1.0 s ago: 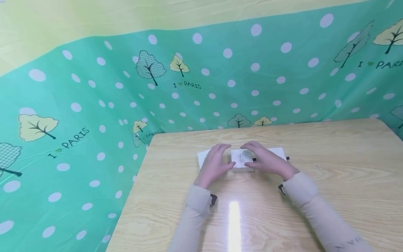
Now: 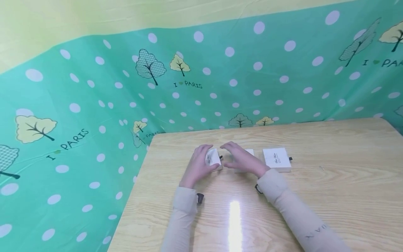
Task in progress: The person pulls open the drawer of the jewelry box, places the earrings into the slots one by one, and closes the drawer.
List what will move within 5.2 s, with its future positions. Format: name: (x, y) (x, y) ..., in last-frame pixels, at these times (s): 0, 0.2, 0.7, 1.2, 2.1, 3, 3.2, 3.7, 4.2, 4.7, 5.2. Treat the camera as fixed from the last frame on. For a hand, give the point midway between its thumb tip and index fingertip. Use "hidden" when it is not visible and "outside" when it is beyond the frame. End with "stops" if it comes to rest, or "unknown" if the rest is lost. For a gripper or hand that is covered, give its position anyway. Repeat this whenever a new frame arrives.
white jewelry box with sliding drawer: (212, 159) (212, 159) (212, 159) (211, 160) (213, 161) (229, 167) (233, 168) (243, 176) (255, 183) (263, 187) (266, 190)
left hand: (213, 156) (212, 157) (210, 159) (210, 161) (212, 161) (227, 166) (230, 167) (239, 174) (249, 182) (255, 186) (258, 187)
right hand: (220, 157) (218, 157) (211, 158) (210, 161) (212, 162) (229, 167) (233, 168) (244, 175) (254, 183) (260, 188) (263, 189)

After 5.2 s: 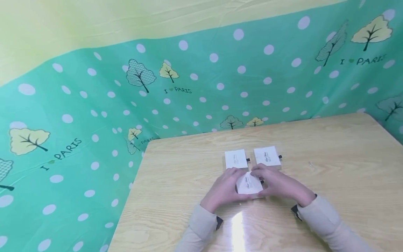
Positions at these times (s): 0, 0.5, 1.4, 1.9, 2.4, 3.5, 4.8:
right hand: (253, 187) (252, 188) (259, 179) (257, 186) (258, 187) (262, 186) (269, 184)

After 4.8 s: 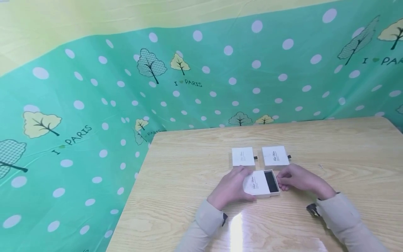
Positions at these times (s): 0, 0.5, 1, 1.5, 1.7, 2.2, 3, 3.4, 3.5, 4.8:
right hand: (277, 185) (282, 184) (286, 184) (289, 184) (290, 183) (291, 184) (304, 170) (311, 168) (312, 168) unknown

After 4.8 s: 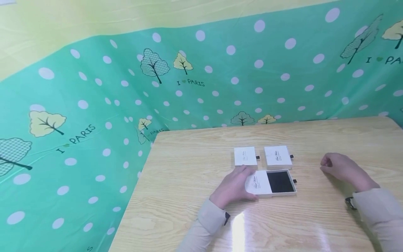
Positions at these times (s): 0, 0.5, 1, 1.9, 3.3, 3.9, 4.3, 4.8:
small silver earring: hidden hidden (325, 165) (316, 163) (287, 172) (278, 176) stops

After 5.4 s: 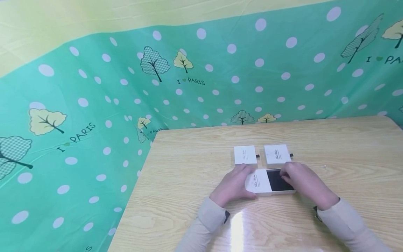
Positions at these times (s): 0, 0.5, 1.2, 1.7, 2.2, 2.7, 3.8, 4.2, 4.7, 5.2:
right hand: (281, 180) (277, 179) (273, 179) (275, 180) (276, 176) (289, 168) (315, 161) (320, 163) (322, 166) (323, 168)

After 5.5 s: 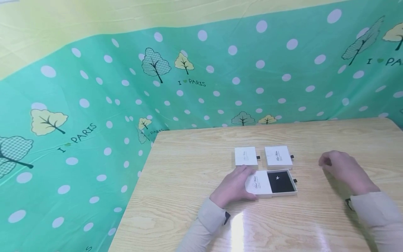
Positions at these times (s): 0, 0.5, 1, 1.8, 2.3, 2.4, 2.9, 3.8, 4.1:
small silver earring: (320, 165) (317, 162) (315, 162) (300, 168) (292, 172) (289, 174) (282, 178) (278, 184) (277, 186)
right hand: (322, 167) (319, 165) (317, 166) (302, 172) (293, 176) (290, 177) (282, 182) (277, 188) (277, 191)

